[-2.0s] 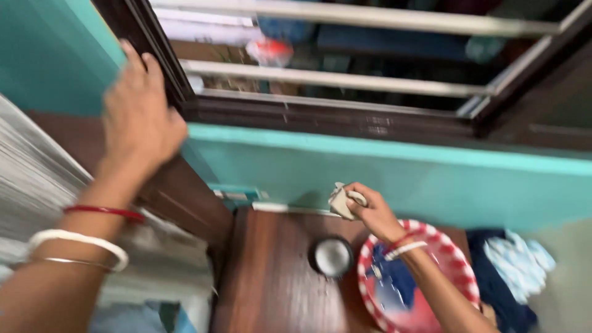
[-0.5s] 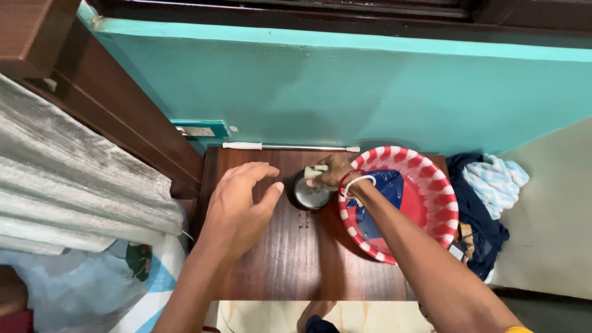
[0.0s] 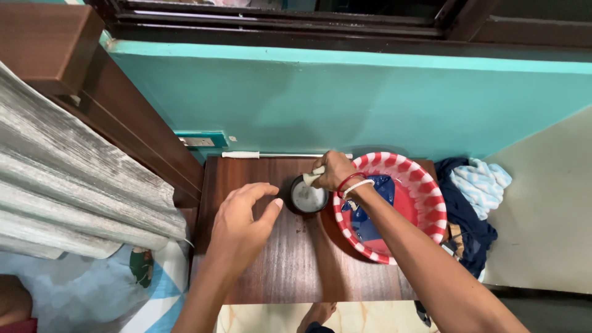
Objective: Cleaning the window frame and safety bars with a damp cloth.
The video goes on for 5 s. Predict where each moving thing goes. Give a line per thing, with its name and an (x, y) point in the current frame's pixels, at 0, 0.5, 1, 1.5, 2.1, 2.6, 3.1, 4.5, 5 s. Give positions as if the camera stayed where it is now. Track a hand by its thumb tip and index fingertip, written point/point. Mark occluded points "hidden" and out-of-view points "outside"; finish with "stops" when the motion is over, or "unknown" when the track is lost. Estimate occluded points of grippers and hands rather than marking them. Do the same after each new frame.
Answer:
small off-white cleaning cloth: (314, 177) (304, 176) (265, 130) (206, 62) (136, 63) (234, 53) (207, 78) (195, 85) (185, 83)
left hand: (278, 203)/(273, 191) (259, 189)/(257, 177) (130, 64)/(118, 27) (100, 79)/(39, 8) (116, 85)/(59, 22) (116, 81)/(93, 52) (101, 56)/outside (100, 59)/outside (99, 55)/outside

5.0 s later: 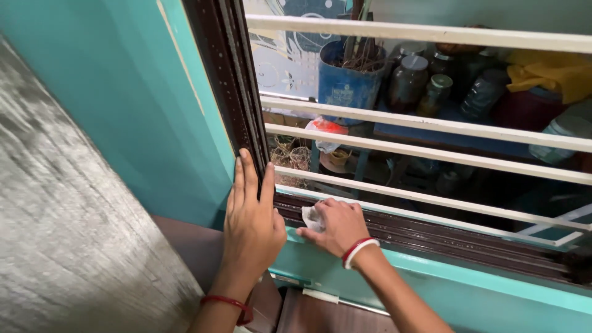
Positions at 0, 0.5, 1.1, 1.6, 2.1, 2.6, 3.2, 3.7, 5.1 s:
small off-white cleaning cloth: (313, 218) (314, 216) (284, 211) (387, 237) (283, 198) (460, 256) (399, 256) (405, 254) (488, 281)
left hand: (269, 208)/(266, 163) (269, 207)/(266, 163) (266, 207)/(263, 163) (265, 208)/(265, 165) (269, 201)/(267, 162) (261, 222)/(258, 186) (393, 243)/(400, 227) (351, 247)/(356, 237) (354, 264)/(346, 234)
right hand: (299, 232)/(318, 213) (302, 229)/(321, 206) (286, 223)/(288, 202) (402, 244)/(391, 226) (284, 210)/(280, 202) (470, 259)/(462, 246) (412, 268)/(410, 254) (420, 273)/(419, 248) (501, 316)/(488, 273)

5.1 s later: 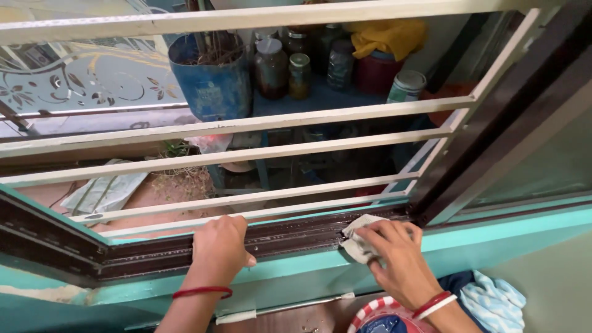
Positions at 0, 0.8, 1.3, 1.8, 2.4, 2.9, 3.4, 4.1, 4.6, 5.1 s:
small off-white cleaning cloth: (362, 237) (356, 239) (353, 242) (302, 244) (333, 232) (416, 215) (285, 256) (309, 218) (281, 228) (170, 245)
left hand: (253, 264)/(238, 237) (259, 263)/(246, 238) (260, 260)/(248, 237) (256, 256)/(249, 239) (255, 255)/(241, 237) (260, 255)/(244, 239) (261, 252)/(248, 216) (136, 244)/(136, 229) (115, 236)/(111, 209) (116, 237)/(117, 212)
right hand: (376, 262)/(360, 230) (369, 254)/(352, 230) (366, 255)/(351, 232) (284, 273)/(271, 249) (315, 252)/(308, 239) (414, 237)/(413, 229) (302, 256)/(295, 243) (326, 228)/(310, 204) (293, 239)/(273, 214) (190, 260)/(171, 228)

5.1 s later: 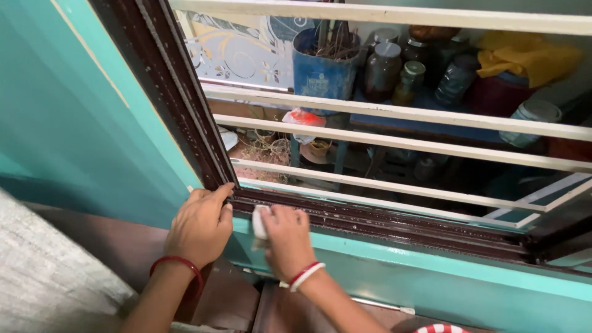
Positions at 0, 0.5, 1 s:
small off-white cleaning cloth: (260, 226) (318, 230) (264, 221)
left hand: (226, 204)/(230, 183) (222, 200)/(227, 183) (214, 201)/(219, 190)
right hand: (272, 245)/(265, 211) (325, 245)/(318, 216) (276, 237)/(262, 209)

